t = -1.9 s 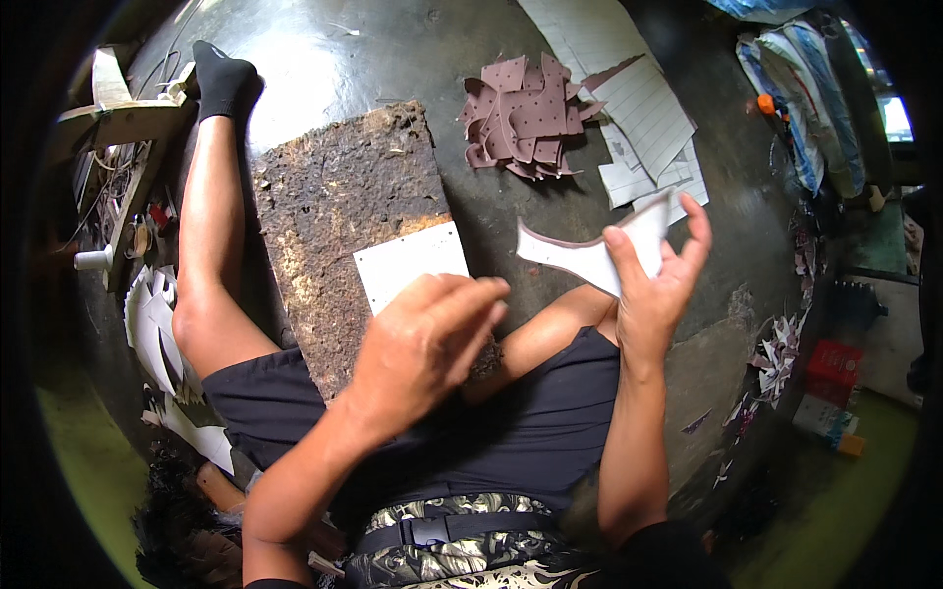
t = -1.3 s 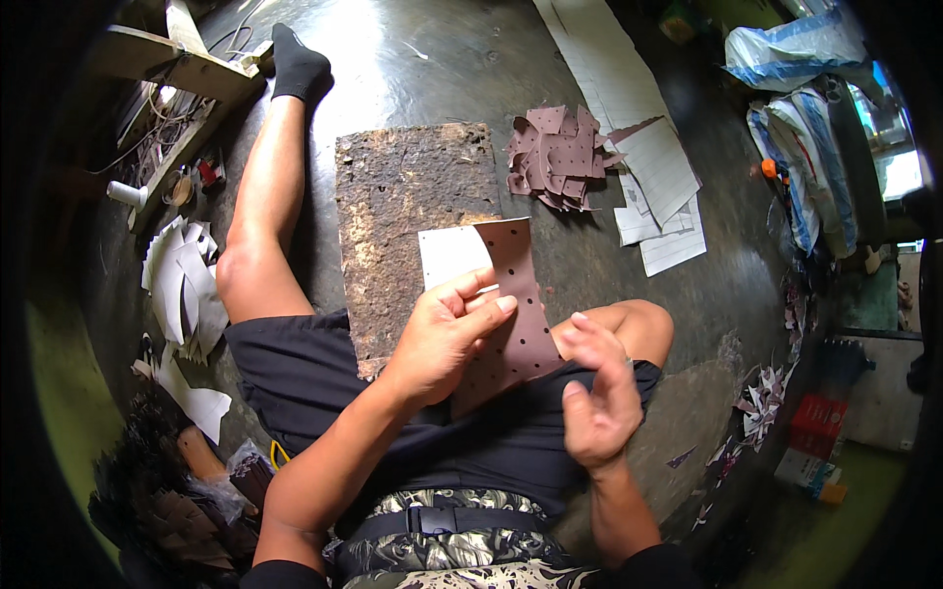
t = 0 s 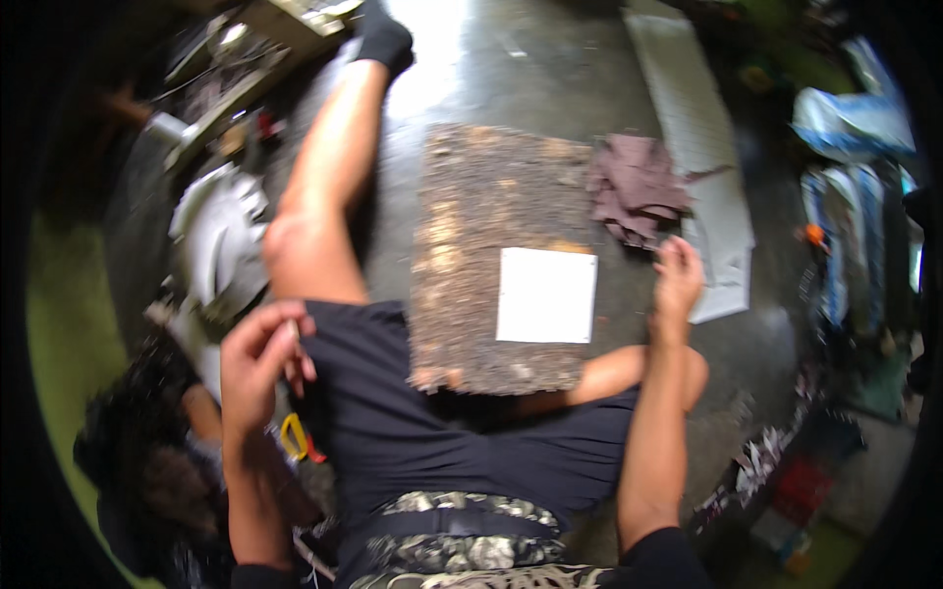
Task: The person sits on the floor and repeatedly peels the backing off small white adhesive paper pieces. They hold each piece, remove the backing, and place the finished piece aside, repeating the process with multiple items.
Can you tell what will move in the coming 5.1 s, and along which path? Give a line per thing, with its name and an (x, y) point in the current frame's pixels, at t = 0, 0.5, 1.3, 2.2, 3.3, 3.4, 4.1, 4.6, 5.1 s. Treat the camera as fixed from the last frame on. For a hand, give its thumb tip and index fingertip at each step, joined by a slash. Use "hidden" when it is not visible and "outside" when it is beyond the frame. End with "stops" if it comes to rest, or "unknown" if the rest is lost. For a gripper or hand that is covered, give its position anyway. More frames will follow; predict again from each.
curved mauve piece with white back: hidden (238, 236) (308, 489) (548, 342) (570, 346) stops
left hand: (287, 332)/(298, 310) (240, 238)/(218, 217) (191, 368)/(185, 250) (543, 335)/(567, 292) (552, 324)/(572, 302) (551, 327)/(574, 305) (557, 332)/(572, 307) (555, 332)/(568, 310) (552, 333)/(566, 313)
right hand: (668, 243)/(670, 237) (643, 309)/(645, 296) (648, 335)/(601, 292) (556, 340)/(576, 307) (578, 298)/(573, 298) (576, 295)/(572, 301) (586, 290)/(578, 299) stops

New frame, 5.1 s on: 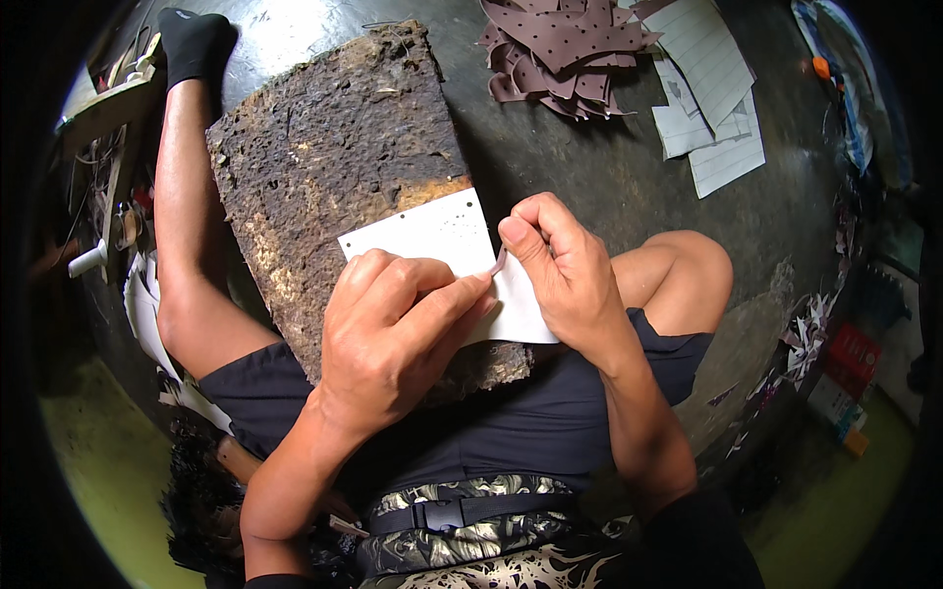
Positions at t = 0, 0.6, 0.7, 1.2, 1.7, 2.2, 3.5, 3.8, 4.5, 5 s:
curved mauve piece with white back: (508, 306) (511, 293) (511, 293) (510, 287) (516, 280) (518, 275) (355, 303) (346, 310) (333, 311) (324, 309)
left hand: (473, 308)/(476, 282) (473, 314)/(479, 284) (474, 315)/(480, 285) (469, 319)/(480, 287) (471, 318)/(479, 288) (481, 310)/(481, 287) (497, 357)/(505, 310) (477, 294)/(473, 245) (469, 289)/(482, 252) (474, 298)/(483, 251)
right hand: (502, 221)/(511, 232) (511, 202)/(521, 210) (511, 201)/(521, 210) (517, 193)/(528, 201) (529, 182)/(539, 189) (535, 180)/(546, 188) (473, 204)/(471, 170) (495, 241)/(492, 228) (493, 222)/(486, 230) (493, 223)/(485, 233)

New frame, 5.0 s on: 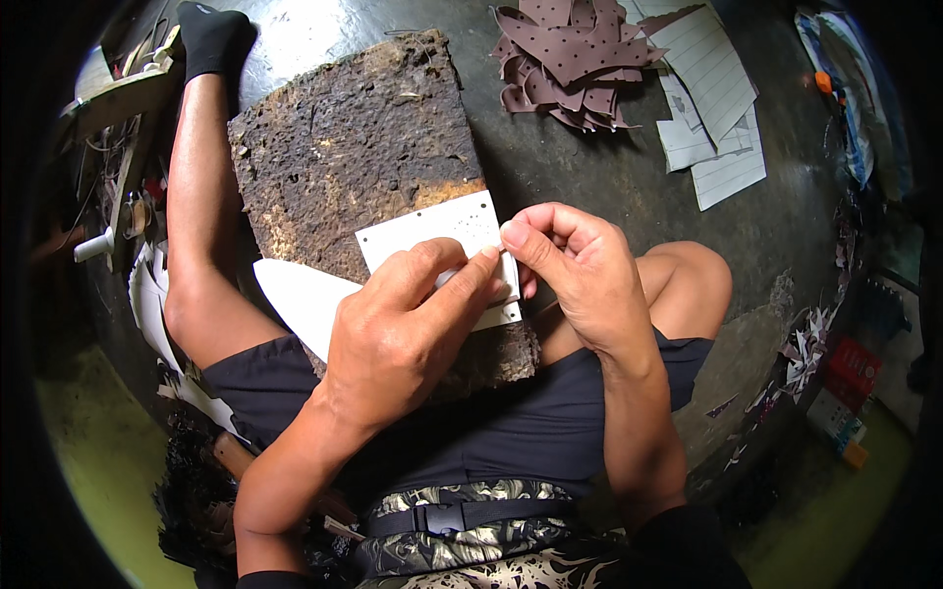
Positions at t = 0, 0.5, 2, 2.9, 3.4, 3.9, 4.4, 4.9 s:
curved mauve piece with white back: (336, 302) (324, 303) (501, 281) (494, 300) (504, 300) (504, 303) (505, 305) (512, 303)
left hand: (483, 297)/(494, 251) (484, 289)/(491, 254) (476, 297)/(475, 270) (473, 296)/(484, 270) stops
right hand: (503, 226)/(495, 236) (500, 219)/(499, 240) (511, 200)/(512, 219) (503, 192)/(516, 197) (579, 211)/(588, 186) (504, 239)/(558, 169) (494, 248)/(547, 177) (497, 249)/(537, 175)

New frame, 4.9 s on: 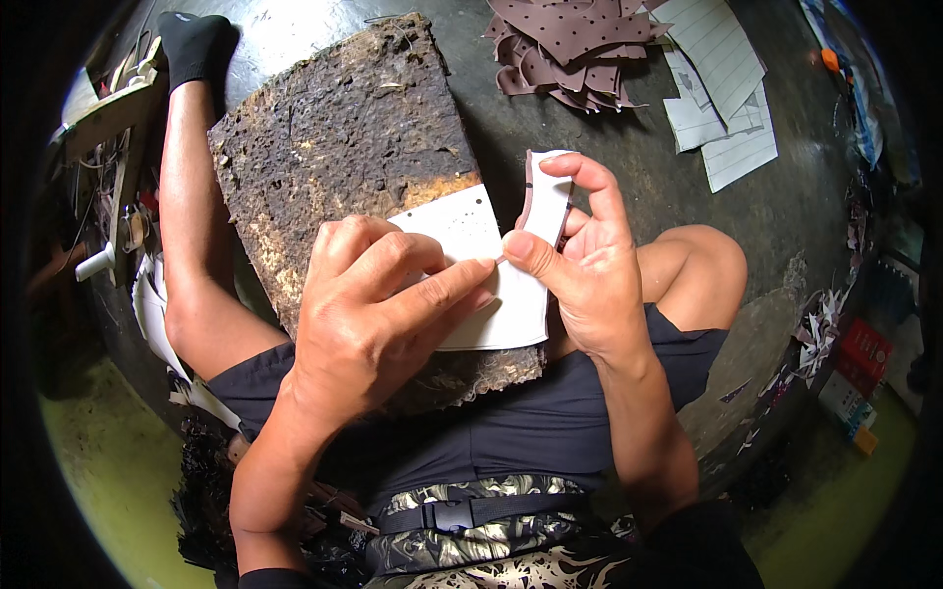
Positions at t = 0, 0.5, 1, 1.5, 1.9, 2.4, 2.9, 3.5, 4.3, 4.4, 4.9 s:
curved mauve piece with white back: (516, 302) (518, 308) (522, 300) (525, 295) (527, 292) (530, 289) (535, 287) (537, 286) (536, 280) (537, 281) (534, 265)
left hand: (466, 302)/(483, 263) (473, 299)/(486, 262) (475, 296)/(482, 265) (477, 292)/(479, 267) (479, 291)/(477, 269) (478, 291)/(479, 267) (480, 290)/(480, 267) (482, 288)/(478, 268) (493, 284)/(484, 268) (494, 284)/(482, 269) (485, 288)/(491, 264)
right hand: (498, 245)/(538, 162) (497, 249)/(536, 175) (506, 245)/(538, 194) (508, 244)/(541, 203) (513, 236)/(547, 205) (514, 236)/(544, 213) (516, 237)/(544, 222) (520, 236)/(546, 227) (519, 232)/(540, 229) (520, 231)/(540, 228) (524, 220)/(545, 221)

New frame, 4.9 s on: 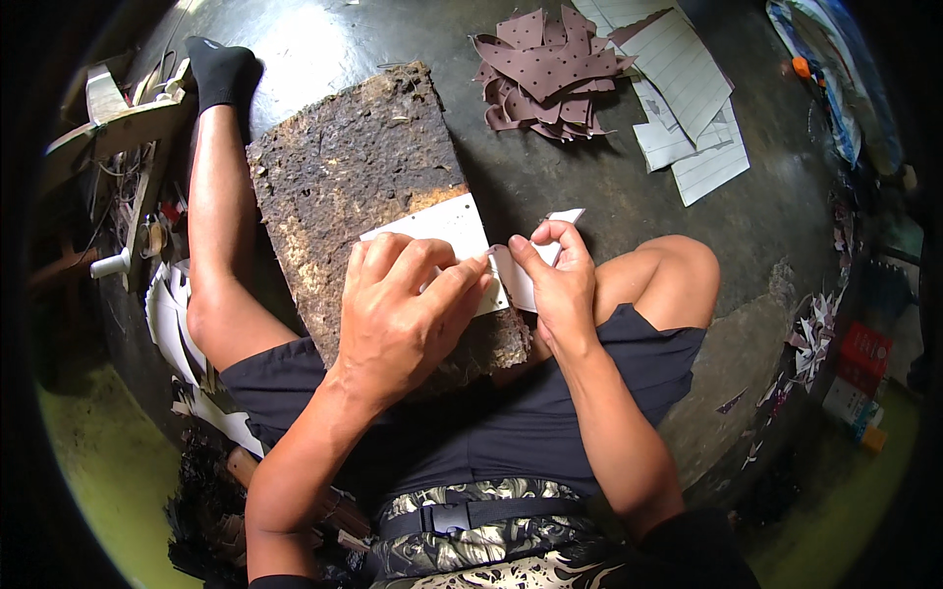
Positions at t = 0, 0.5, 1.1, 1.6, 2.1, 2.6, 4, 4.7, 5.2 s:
curved mauve piece with white back: (522, 277) (612, 248) (588, 333) (705, 141) (632, 33) (553, 70) stops
curved mauve piece with white back: hidden hidden hidden hidden hidden hidden (238, 268) (260, 307) (256, 312)
left hand: (476, 286)/(480, 263) (481, 270)/(493, 230) (485, 317)/(485, 319) (488, 380)/(492, 359) (346, 414)/(347, 400) (215, 381)/(213, 373) (204, 361)/(158, 311) (231, 357)/(229, 350) (260, 380)/(220, 303)
right hand: (512, 238)/(530, 239) (621, 212)/(643, 215) (628, 291)/(697, 235) (745, 87)/(739, 72) (612, 49)/(633, 22) (597, 208)/(596, 192) (256, 333)/(257, 309) (257, 322)/(259, 319) (258, 336)/(261, 323)

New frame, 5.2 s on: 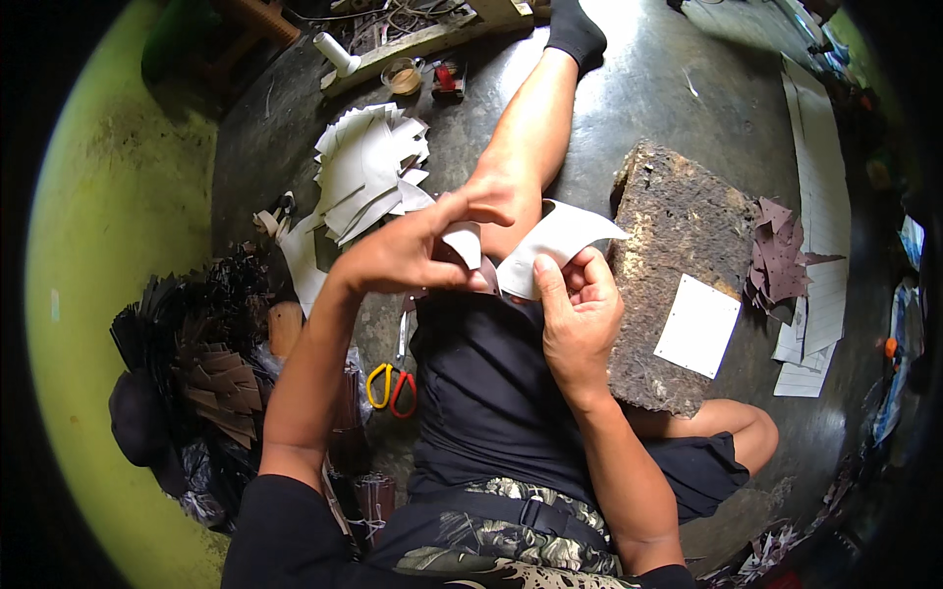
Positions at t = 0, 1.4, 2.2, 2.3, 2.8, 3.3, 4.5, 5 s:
curved mauve piece with white back: (557, 240) (696, 283) (690, 351) (691, 355) (695, 362) stops
curved mauve piece with white back: (466, 253) (349, 175) (413, 158) stops
left hand: (470, 283)/(503, 196) (344, 249)/(362, 195) (678, 345)/(684, 328) (679, 347)/(688, 332) (697, 355)/(707, 340) (694, 357)/(709, 343) (687, 359)/(705, 344) (685, 360)/(703, 345)
right hand: (540, 258)/(545, 250) (685, 327)/(690, 306) (710, 355)/(710, 346) (708, 352)/(710, 344) (711, 349)/(708, 339) (715, 335)/(705, 338) (715, 330)/(697, 340) (715, 329)/(697, 339)

